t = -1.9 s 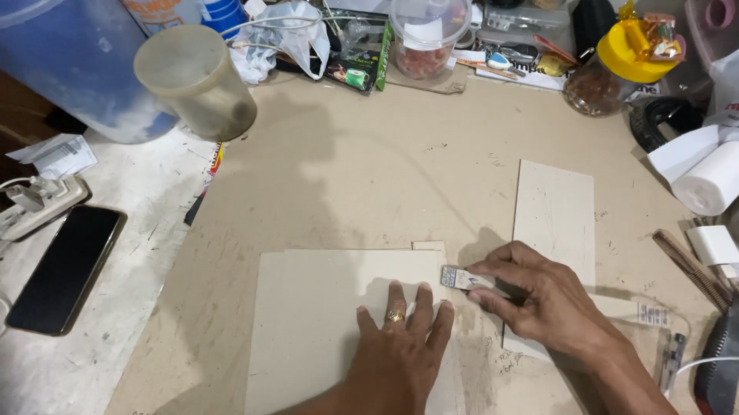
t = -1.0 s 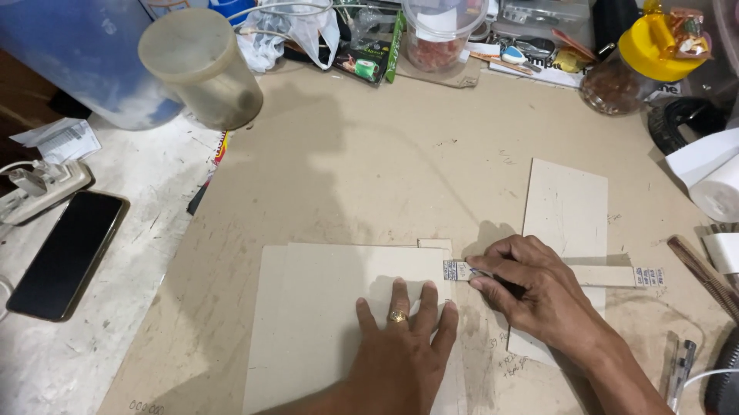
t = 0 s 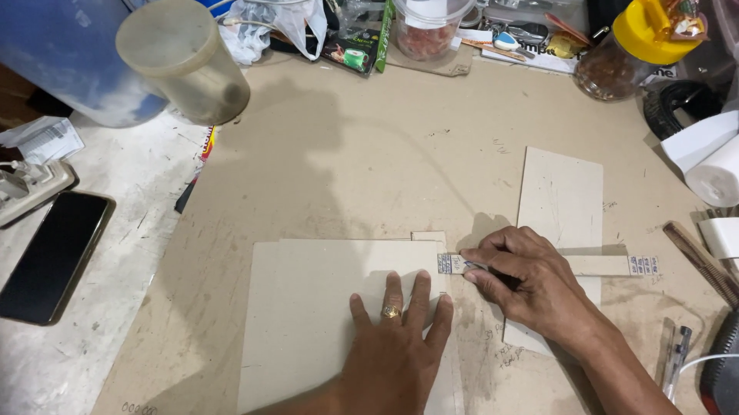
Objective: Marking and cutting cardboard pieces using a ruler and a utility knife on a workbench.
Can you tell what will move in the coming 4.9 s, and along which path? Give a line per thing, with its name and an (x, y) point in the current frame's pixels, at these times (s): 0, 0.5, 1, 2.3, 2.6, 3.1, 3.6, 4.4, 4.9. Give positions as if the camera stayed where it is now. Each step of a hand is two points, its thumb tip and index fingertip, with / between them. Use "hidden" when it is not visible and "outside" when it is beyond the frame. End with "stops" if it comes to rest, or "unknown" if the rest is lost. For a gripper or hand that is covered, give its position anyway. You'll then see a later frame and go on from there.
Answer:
cardboard measuring strip with labeled ends: (568, 265) (569, 265) (568, 265) (569, 267) (575, 267) outside outside outside outside
left hand: (425, 380)/(444, 300) (426, 376)/(444, 300) (425, 384)/(444, 301) (428, 397)/(445, 301) outside/(446, 297) outside/(449, 303) outside/(451, 308) stops
right hand: (469, 279)/(459, 250) (469, 278)/(459, 250) (470, 280)/(457, 250) (469, 280)/(457, 255) (476, 277)/(462, 260) outside outside outside outside

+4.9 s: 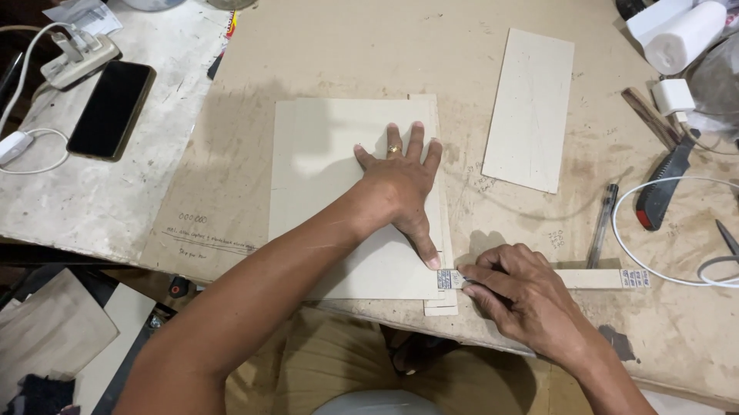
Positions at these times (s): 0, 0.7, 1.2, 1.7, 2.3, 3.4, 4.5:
cardboard measuring strip with labeled ends: (560, 279) (558, 281) (559, 280) (560, 281) (559, 280) (533, 99) (533, 97)
left hand: (434, 271)/(439, 142) (437, 265)/(438, 142) (439, 266)/(438, 144) (440, 266)/(439, 143) (436, 270)/(440, 142) (407, 204)/(427, 142) (425, 202)/(434, 146)
right hand: (468, 294)/(457, 268) (468, 294)/(458, 268) (468, 293)/(458, 269) (468, 294)/(459, 269) (469, 293)/(459, 270) (455, 118)/(446, 108) (458, 121)/(448, 109)

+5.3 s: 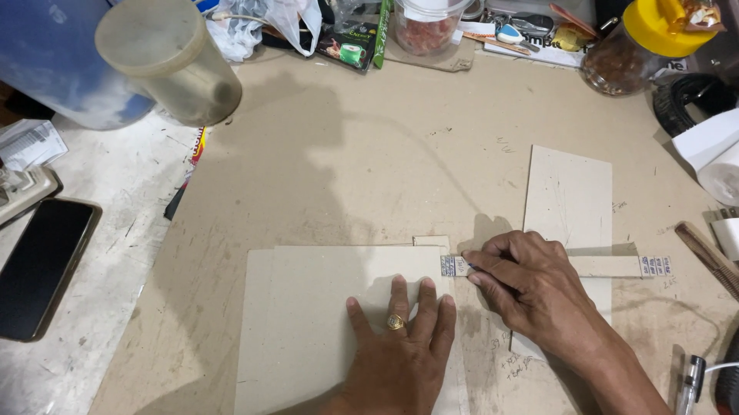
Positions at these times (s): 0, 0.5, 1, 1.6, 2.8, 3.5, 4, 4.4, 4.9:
cardboard measuring strip with labeled ends: (574, 266) (574, 266) (574, 266) (574, 265) (582, 268) (584, 272) (528, 285) stops
left hand: (437, 358)/(447, 303) (437, 357)/(447, 303) (435, 360)/(446, 302) (427, 388)/(444, 298) (426, 368)/(439, 296) (423, 401)/(449, 297) outside/(451, 296) outside/(450, 298) outside/(451, 298)
right hand: (475, 282)/(461, 259) (476, 282)/(461, 260) (474, 281)/(462, 262) (473, 279)/(459, 259) (478, 284)/(465, 261) (483, 273)/(470, 247) (446, 260)/(431, 250) stops

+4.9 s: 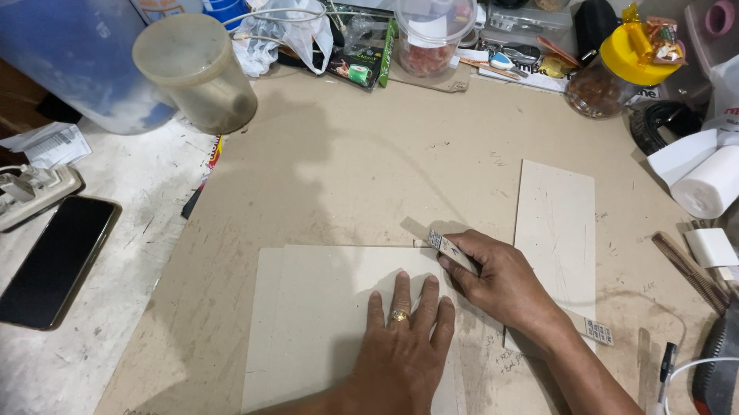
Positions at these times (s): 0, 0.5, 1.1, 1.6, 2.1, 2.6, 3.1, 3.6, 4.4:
cardboard measuring strip with labeled ends: (520, 287) (520, 287) (572, 269) (564, 266) (563, 266) (564, 266) (564, 268) (564, 269) (553, 260)
left hand: (421, 414)/(447, 301) (425, 400)/(447, 306) (421, 412)/(447, 305) (423, 407)/(446, 305) outside/(448, 305) outside/(448, 305) outside/(447, 305) outside/(447, 306) outside/(447, 302)
right hand: (441, 261)/(431, 250) (443, 260)/(433, 253) (473, 277)/(461, 260) (468, 276)/(455, 255) (466, 276)/(455, 257) (466, 277)/(455, 257) (466, 279)/(454, 259) (465, 278)/(453, 260) (486, 255)/(481, 232)

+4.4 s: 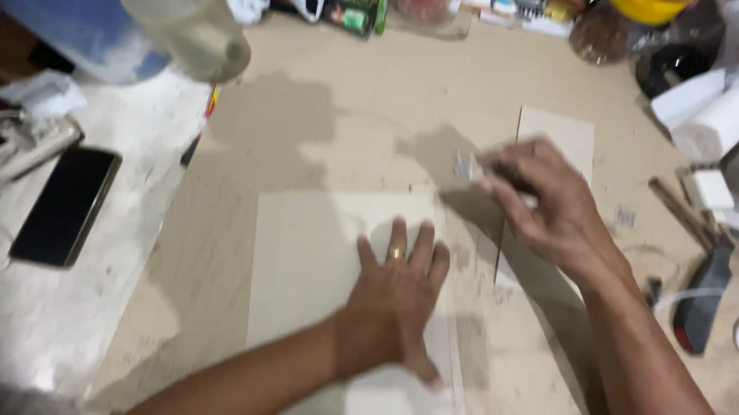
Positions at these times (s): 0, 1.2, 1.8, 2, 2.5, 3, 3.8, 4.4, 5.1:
cardboard measuring strip with labeled ends: (543, 193) outside outside outside outside outside outside outside outside
left hand: (432, 390)/(442, 246) (450, 410)/(445, 251) stops
right hand: (478, 190)/(473, 169) outside/(469, 409) outside/(480, 411) outside outside outside outside outside outside

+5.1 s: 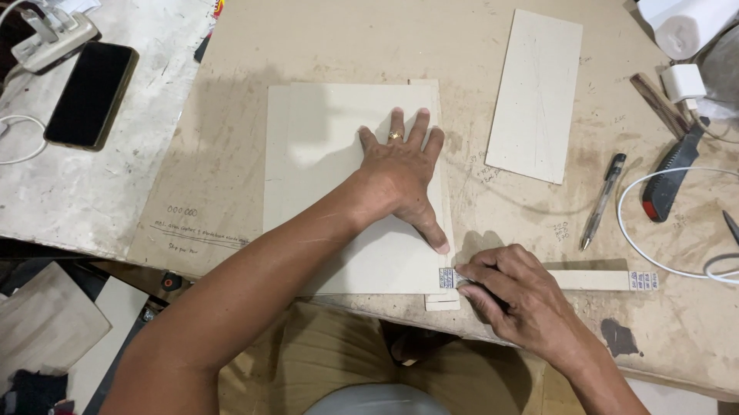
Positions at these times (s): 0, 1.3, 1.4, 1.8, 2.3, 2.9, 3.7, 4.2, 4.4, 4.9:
cardboard measuring strip with labeled ends: (557, 279) (582, 272) (590, 225) (551, 89) (530, 79) (534, 80) (522, 96) (509, 97) stops
left hand: (442, 255)/(439, 130) (433, 251)/(441, 130) (429, 246)/(440, 127) (431, 240)/(432, 115) (412, 188)/(432, 134) (422, 199)/(436, 123) (424, 186)/(436, 140) (417, 200)/(438, 132) (411, 203)/(439, 132) (415, 208)/(440, 138)
right hand: (463, 290)/(457, 267) (489, 268)/(482, 245) (498, 218)/(488, 197) (462, 98)/(456, 91) (452, 103)/(446, 88) (452, 105)/(448, 89) (461, 90)/(454, 73) (442, 100)/(426, 91) stops

